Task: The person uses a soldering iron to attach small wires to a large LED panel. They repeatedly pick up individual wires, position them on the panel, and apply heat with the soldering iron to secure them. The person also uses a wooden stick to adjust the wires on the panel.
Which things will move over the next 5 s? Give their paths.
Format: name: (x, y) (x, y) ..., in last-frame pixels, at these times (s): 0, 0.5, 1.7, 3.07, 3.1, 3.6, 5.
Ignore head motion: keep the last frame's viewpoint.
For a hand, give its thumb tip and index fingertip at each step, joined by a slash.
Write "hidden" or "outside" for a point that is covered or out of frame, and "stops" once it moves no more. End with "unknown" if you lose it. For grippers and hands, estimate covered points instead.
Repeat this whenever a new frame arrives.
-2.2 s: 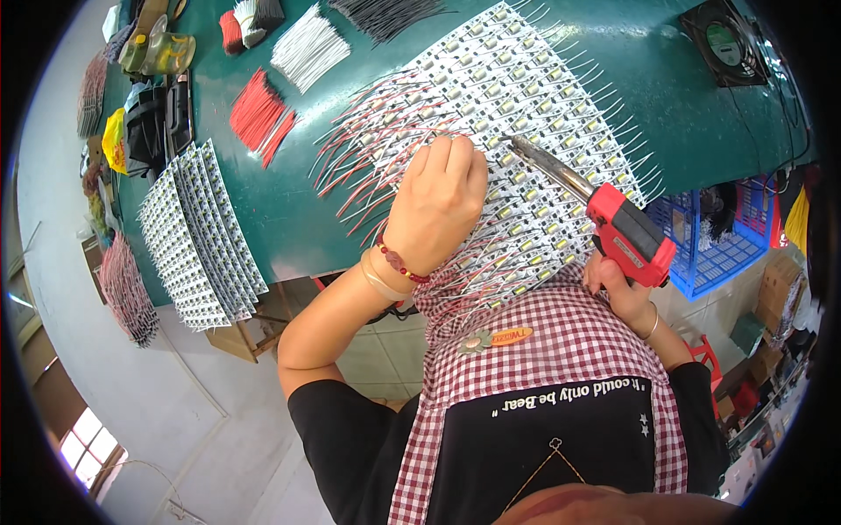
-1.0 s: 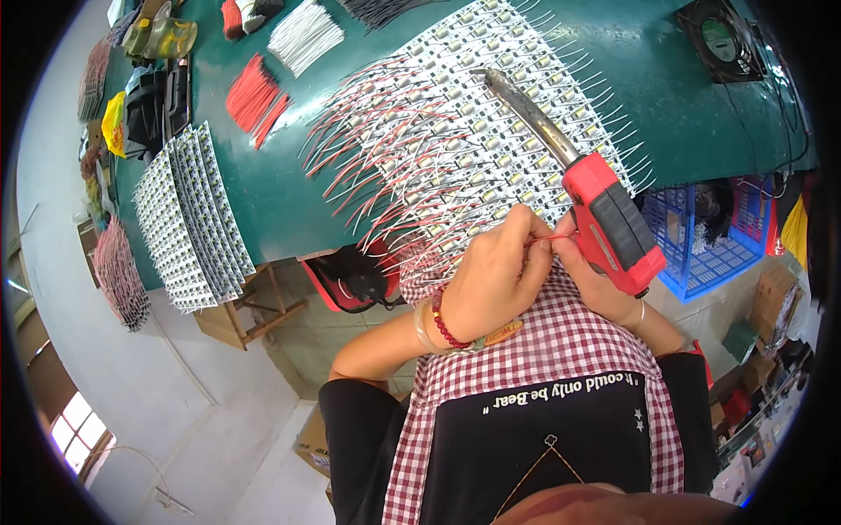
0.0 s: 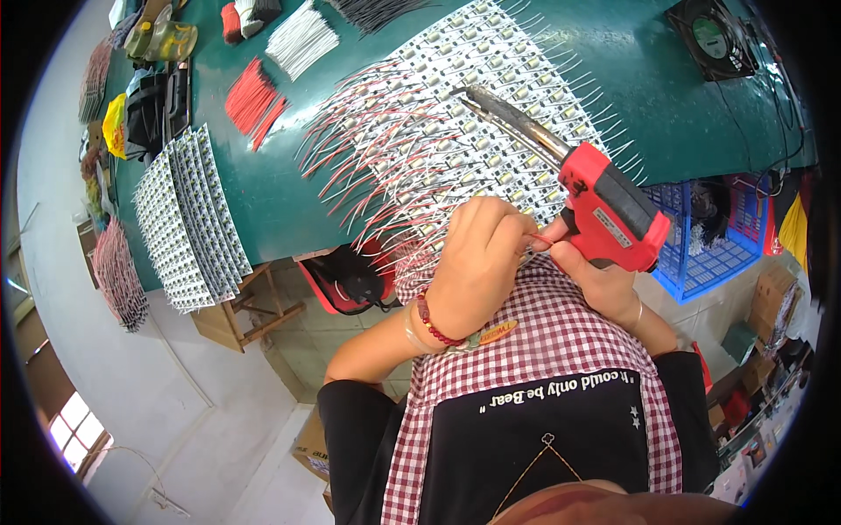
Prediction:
red soldering gun: (591, 180) (620, 178) (594, 219) (607, 238) (607, 239) (608, 250) (611, 270)
left hand: (525, 236)/(529, 229) (451, 174)/(461, 165) (450, 170)/(469, 155) (469, 193)/(476, 172) (468, 193)/(476, 172) (477, 206)/(491, 184) (484, 224)/(501, 201)
right hand: (549, 246)/(547, 231) (602, 234)/(589, 192) (577, 270)/(575, 248) (582, 281)/(582, 278) (583, 281)/(583, 278) (585, 292)/(588, 287) (588, 306)/(592, 297)

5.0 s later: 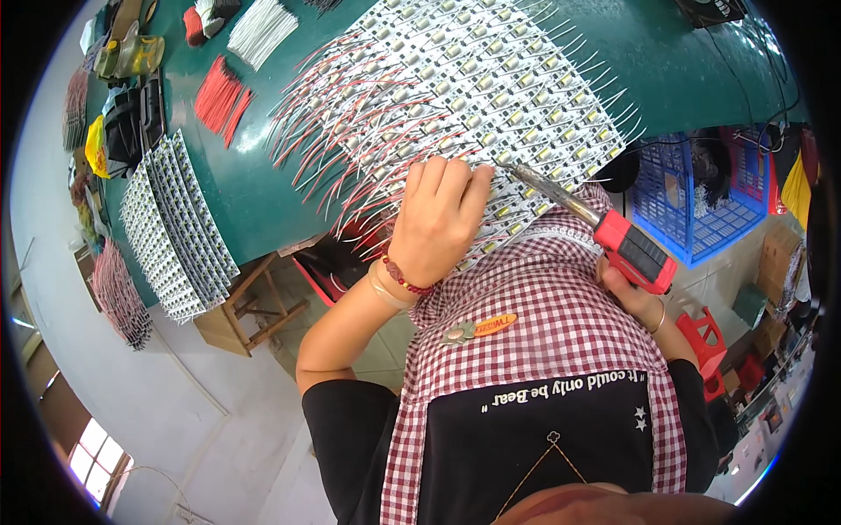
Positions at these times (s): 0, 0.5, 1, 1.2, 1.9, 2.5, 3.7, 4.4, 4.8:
red soldering gun: (618, 236) (616, 238) (626, 238) (626, 249) (626, 253) (628, 260) (617, 261) (629, 262) (627, 268)
left hand: (472, 195)/(487, 168) (477, 192)/(490, 166) (470, 194)/(485, 173) (479, 210)/(500, 185) (485, 205)/(502, 184) (489, 219)/(506, 199) unknown
right hand: (596, 278)/(599, 267) (594, 281)/(597, 268) (599, 280)/(601, 276) (602, 286)/(605, 281) (599, 290)/(603, 285) (603, 296)/(607, 290) (597, 298)/(602, 284) (603, 298)/(606, 294) (604, 301)/(608, 293)

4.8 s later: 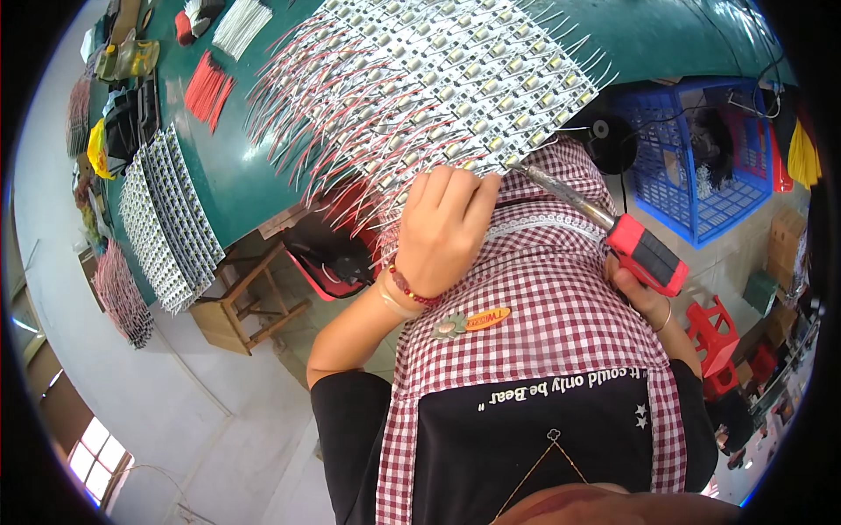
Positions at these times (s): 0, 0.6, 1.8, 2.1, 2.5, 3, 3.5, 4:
red soldering gun: (629, 240) (621, 240) (668, 192) (696, 95) outside outside (747, 44) (714, 1)
left hand: (476, 198)/(492, 175) (475, 192)/(491, 169) (443, 197)/(464, 175) (306, 180)/(302, 173) (247, 56)/(241, 63) (263, 36)/(257, 29) outside outside
right hand: (607, 277)/(611, 270) (604, 275)/(608, 258) (654, 237)/(632, 195) (697, 135)/(661, 107) (697, 47)/(643, 14) (681, 24)/(642, 2) (749, 80)/(712, 45) (720, 38)/(678, 8)

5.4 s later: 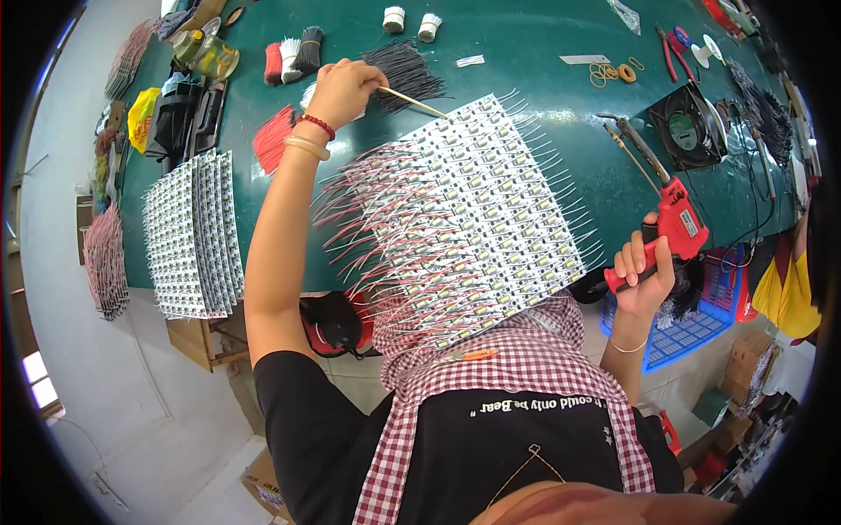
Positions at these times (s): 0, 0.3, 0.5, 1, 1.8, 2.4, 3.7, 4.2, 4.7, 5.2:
red soldering gun: (677, 213) (675, 212) (674, 211) (671, 210) (668, 209) (664, 208) hidden (640, 189) (646, 192) (646, 192)
thin wooden stick: (411, 101) (422, 100) (418, 100) (427, 106) (438, 108) (442, 114) (455, 128) (461, 133) (465, 128) (466, 128)
left hand: (374, 83)/(379, 86) (385, 78)/(390, 84) (384, 79)/(387, 82) (390, 82)/(394, 87) (408, 79)/(410, 84) (417, 84)/(418, 89) (436, 97)/(440, 103) (443, 98)/(444, 104) (443, 93)/(445, 96) (439, 93)/(442, 96)

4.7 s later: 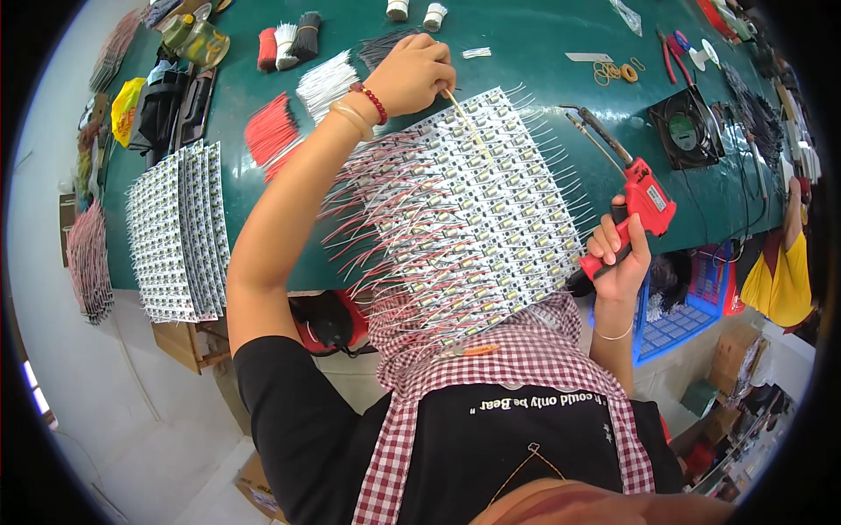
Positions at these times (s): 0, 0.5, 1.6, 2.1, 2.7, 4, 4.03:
red soldering gun: (644, 192) (644, 192) (637, 197) (627, 195) (630, 196) (643, 216) (643, 217)
thin wooden stick: (467, 121) (467, 121) (474, 142) (476, 145) (439, 154) (490, 166) (491, 166)
left hand: (442, 83)/(444, 87) (438, 84)/(440, 87) (438, 100)/(454, 111) (442, 104)/(454, 114) (402, 100)/(422, 111) (447, 118)/(470, 131) (449, 118)/(472, 131)
right hand: (638, 214)/(616, 197) (638, 214)/(616, 198) (634, 220)/(613, 204) (624, 218)/(602, 205) (624, 219)/(604, 207) (637, 236)/(619, 223) (637, 236)/(620, 223)

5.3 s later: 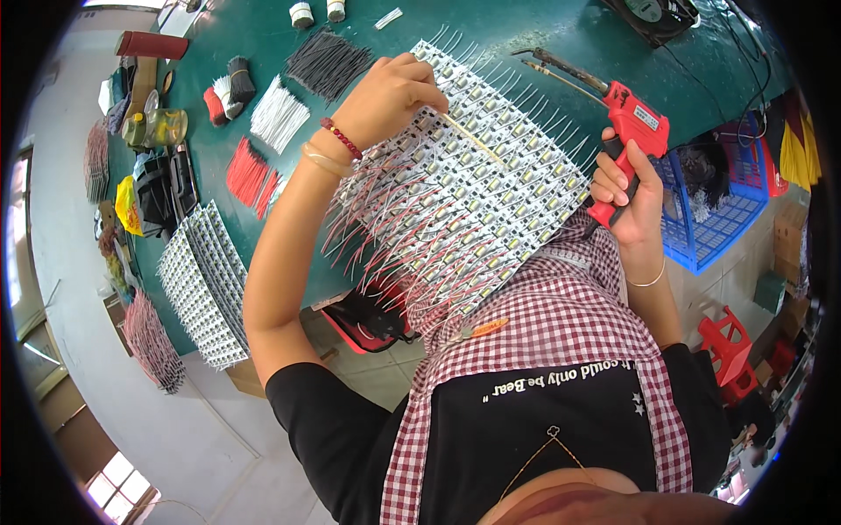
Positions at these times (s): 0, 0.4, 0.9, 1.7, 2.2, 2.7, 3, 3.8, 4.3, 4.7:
red soldering gun: hidden hidden hidden (637, 122) (647, 137) (647, 140) (647, 142) (622, 191) (620, 188) (629, 187)
thin wooden stick: (473, 139) (480, 147) (482, 157) (456, 159) (487, 164) (501, 176) (516, 190) (512, 193) (512, 196) (518, 208)
left hand: (419, 104)/(439, 106) (430, 113)/(449, 117) (435, 121)/(453, 127) (389, 117)/(422, 125) (419, 132)/(452, 136) (445, 141)/(473, 147) (466, 150)/(490, 159) (453, 151)/(481, 161) (461, 157)/(485, 166) (470, 165)/(494, 176)

